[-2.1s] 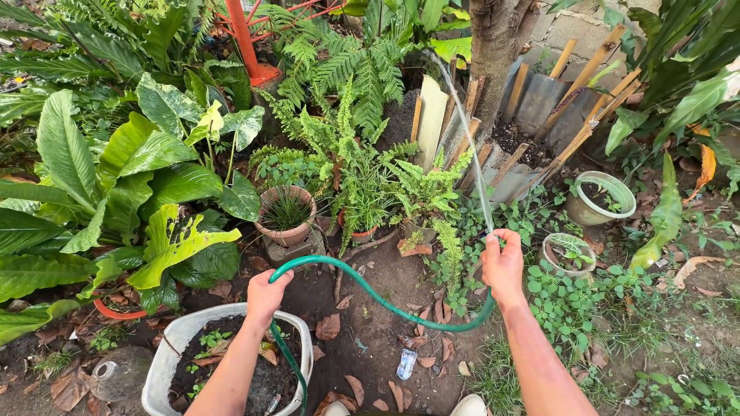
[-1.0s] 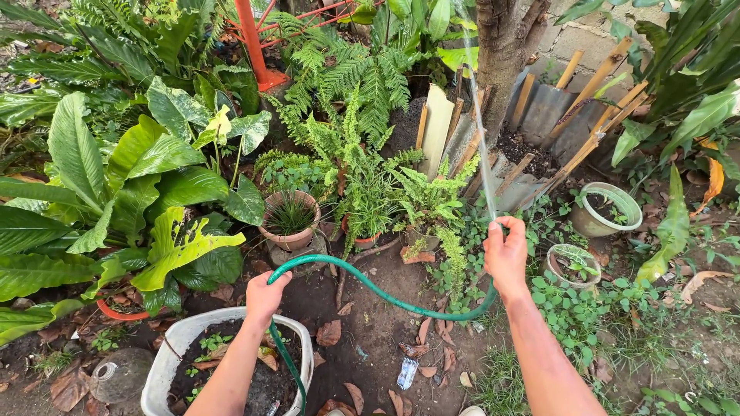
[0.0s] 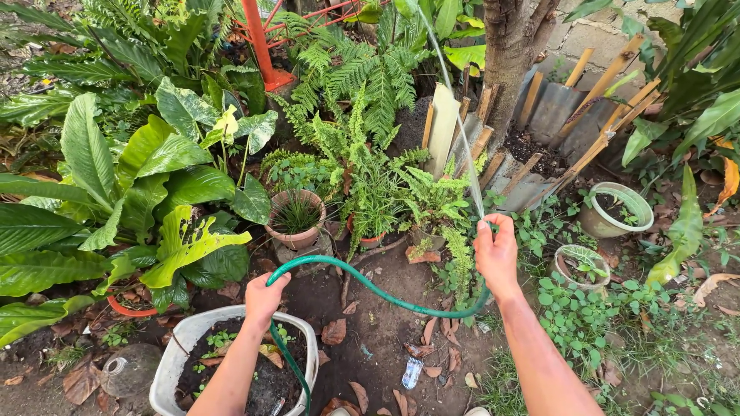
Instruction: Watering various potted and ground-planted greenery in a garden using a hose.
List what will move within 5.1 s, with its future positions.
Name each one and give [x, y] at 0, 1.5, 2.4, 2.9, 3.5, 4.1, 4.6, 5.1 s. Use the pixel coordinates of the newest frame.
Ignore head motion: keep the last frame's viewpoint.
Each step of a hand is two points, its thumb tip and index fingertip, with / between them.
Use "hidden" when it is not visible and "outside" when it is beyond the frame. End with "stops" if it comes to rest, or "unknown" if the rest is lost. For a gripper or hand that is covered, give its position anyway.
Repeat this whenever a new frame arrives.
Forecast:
green garden hose: [372, 288] [363, 295] [359, 306] [358, 321] [355, 318] [357, 317] [365, 324] [367, 326]
left hand: [287, 274]/[283, 289] [286, 279]/[282, 293] [285, 287]/[281, 301] [293, 292]/[287, 306] [289, 293]/[285, 306] [290, 291]/[284, 306] [298, 295]/[293, 310] [299, 299]/[293, 313]
right hand: [480, 223]/[484, 222] [476, 239]/[480, 239] [472, 255]/[476, 254] [453, 287]/[454, 284] [455, 282]/[457, 281] stops

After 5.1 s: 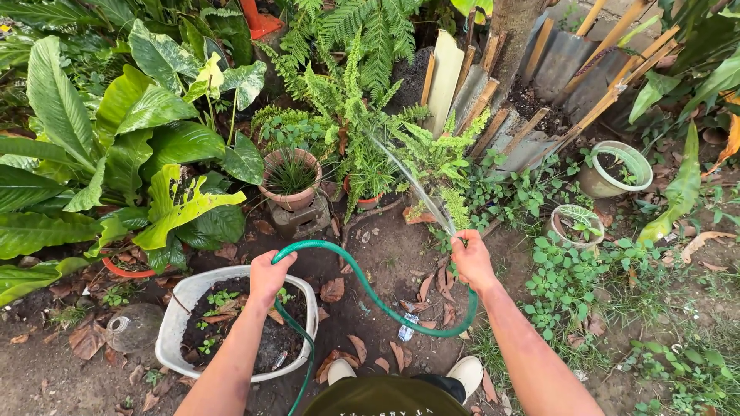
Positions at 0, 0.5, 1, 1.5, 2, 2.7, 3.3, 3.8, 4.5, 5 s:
green garden hose: [363, 280] [362, 283] [363, 287] [351, 300] [360, 316] [430, 387] [435, 390] [420, 363] [417, 359] [410, 357]
left hand: [294, 254]/[289, 267] [289, 258]/[286, 272] [288, 262]/[284, 275] [283, 270]/[282, 276] [292, 282]/[288, 291] [358, 343]/[353, 352] [360, 338]/[356, 345] [354, 307]/[348, 316] [355, 298]/[349, 308] [343, 302]/[341, 310]
right hand: [453, 239]/[456, 238] [453, 236]/[457, 235] [453, 239]/[457, 237] [442, 266]/[444, 264] [450, 281]/[453, 279] [537, 356]/[541, 352] [539, 370]/[541, 366] [521, 355]/[523, 353] stops

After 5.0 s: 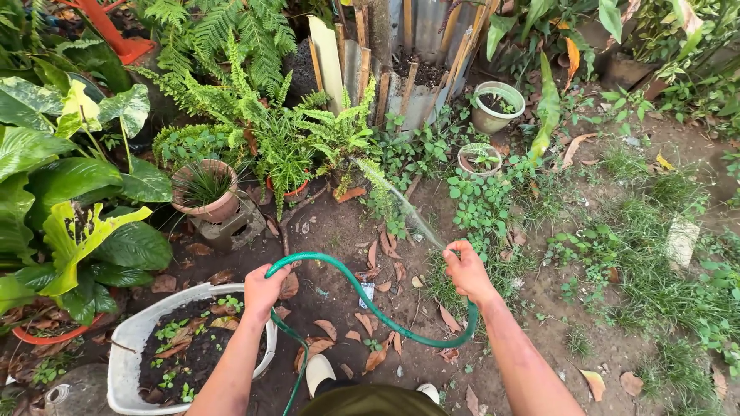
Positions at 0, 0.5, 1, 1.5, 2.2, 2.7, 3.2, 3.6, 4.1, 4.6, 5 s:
green garden hose: [360, 290] [359, 294] [353, 297] [334, 303] [309, 302] [302, 307] [319, 297] [330, 287] [318, 290] [323, 286] [339, 295]
left hand: [287, 266]/[288, 274] [286, 272]/[287, 278] [281, 280]/[280, 287] [258, 293]/[259, 301] [228, 314]/[232, 319] [218, 325]/[223, 331] [239, 302]/[241, 310] [254, 288]/[255, 297] [240, 302]/[243, 307] [242, 297]/[246, 305] [267, 286]/[268, 293]
right hand: [445, 252]/[448, 251] [444, 255]/[445, 254] [430, 255]/[432, 253] [392, 259]/[395, 256] [346, 256]/[349, 249] [335, 260]/[336, 253] [358, 254]/[361, 248] [365, 251]/[369, 249] [349, 252]/[350, 246] [365, 233]/[361, 231] [425, 250]/[422, 246]

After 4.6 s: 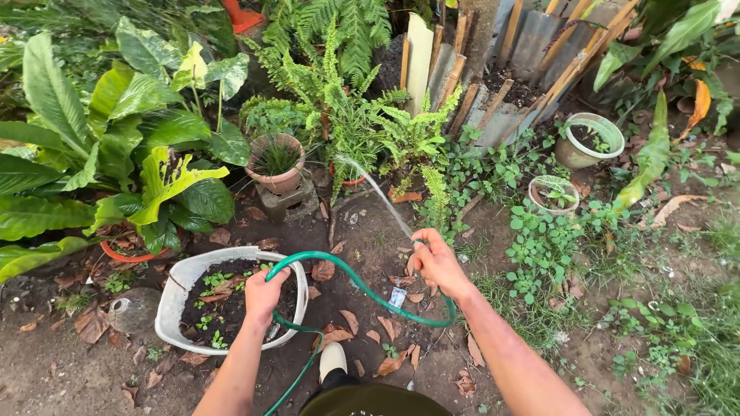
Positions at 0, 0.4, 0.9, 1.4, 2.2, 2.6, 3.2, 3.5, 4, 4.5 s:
green garden hose: [361, 283] [374, 296] [412, 303] [420, 319] stops
left hand: [286, 270]/[287, 278] [309, 266]/[308, 272] [358, 248]/[358, 252] [375, 254]/[369, 261] [365, 256]/[357, 263] stops
right hand: [416, 245]/[413, 241] [472, 279]/[470, 273] [548, 353]/[550, 350] [536, 369]/[534, 365] [536, 360]/[535, 356] [539, 366]/[538, 363] [538, 368]/[536, 366] [536, 367]/[536, 364] [537, 367]/[536, 365] [551, 373]/[551, 370]

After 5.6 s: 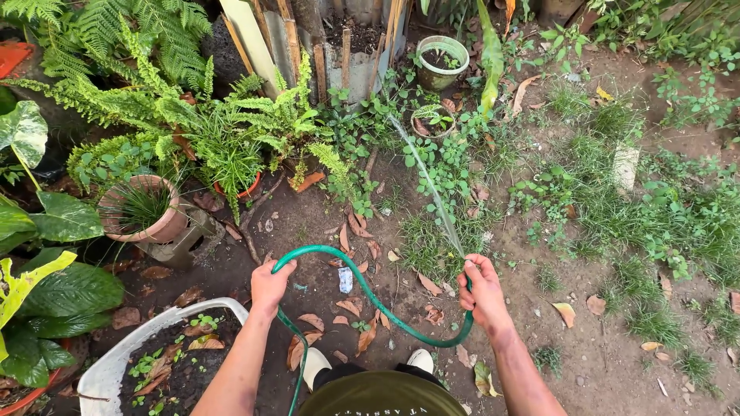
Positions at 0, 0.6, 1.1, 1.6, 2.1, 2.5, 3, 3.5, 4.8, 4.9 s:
right hand: [468, 263]/[466, 260] [470, 263]/[468, 260] [470, 263]/[467, 260] [477, 263]/[476, 259] [498, 261]/[498, 259] [492, 258]/[492, 255] [485, 257]/[485, 253] [484, 255]/[484, 252] [501, 256]/[501, 254] [501, 257]/[501, 254]

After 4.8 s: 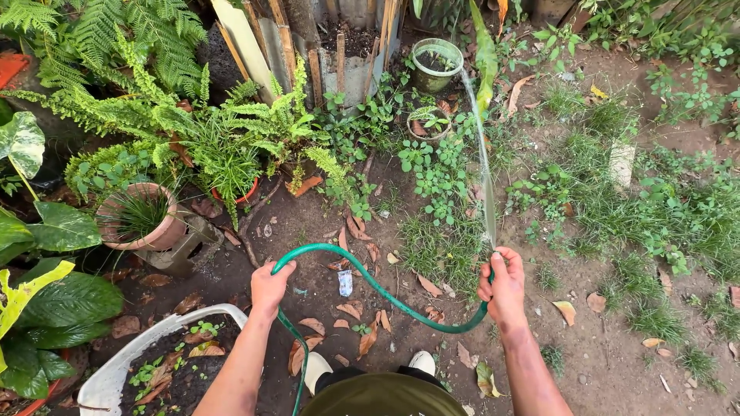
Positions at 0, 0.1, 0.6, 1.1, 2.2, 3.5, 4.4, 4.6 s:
green garden hose: [377, 287] [377, 287] [376, 288] [372, 289] [373, 283] [400, 271] [457, 275] [456, 274]
left hand: [292, 263]/[290, 273] [293, 263]/[291, 273] [293, 263]/[291, 274] [293, 263]/[290, 274] [292, 260]/[291, 271] [323, 244]/[319, 253] [377, 250]/[375, 253] [375, 249]/[372, 256]
right hand: [497, 255]/[497, 252] [497, 255]/[498, 252] [496, 257]/[496, 253] [488, 257]/[488, 255] [485, 255]/[485, 251] [505, 263]/[506, 258] [568, 269]/[567, 262] [568, 270]/[568, 263]

